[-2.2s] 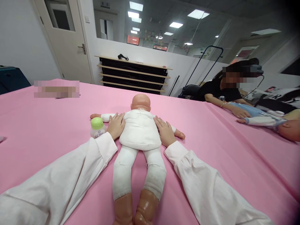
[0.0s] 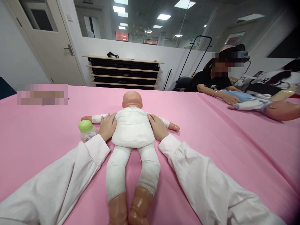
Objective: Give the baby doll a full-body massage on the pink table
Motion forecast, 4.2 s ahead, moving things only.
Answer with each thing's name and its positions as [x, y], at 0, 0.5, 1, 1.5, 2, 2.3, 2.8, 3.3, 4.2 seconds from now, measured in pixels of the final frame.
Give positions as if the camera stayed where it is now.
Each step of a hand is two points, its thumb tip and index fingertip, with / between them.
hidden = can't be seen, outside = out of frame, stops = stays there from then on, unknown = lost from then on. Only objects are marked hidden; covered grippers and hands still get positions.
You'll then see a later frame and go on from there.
right hand: [148, 124]/[147, 114] [151, 123]/[149, 112] [154, 123]/[155, 111] [156, 123]/[158, 114] [154, 123]/[155, 114] [157, 123]/[157, 113] [134, 156]/[124, 140] outside/[105, 199] [129, 176]/[115, 162]

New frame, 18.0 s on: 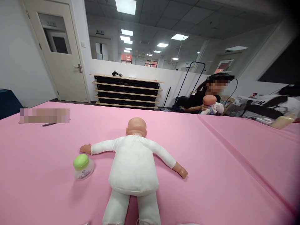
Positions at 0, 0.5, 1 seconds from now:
left hand: [161, 172]/[165, 159] [167, 178]/[170, 164] [168, 179]/[173, 165]

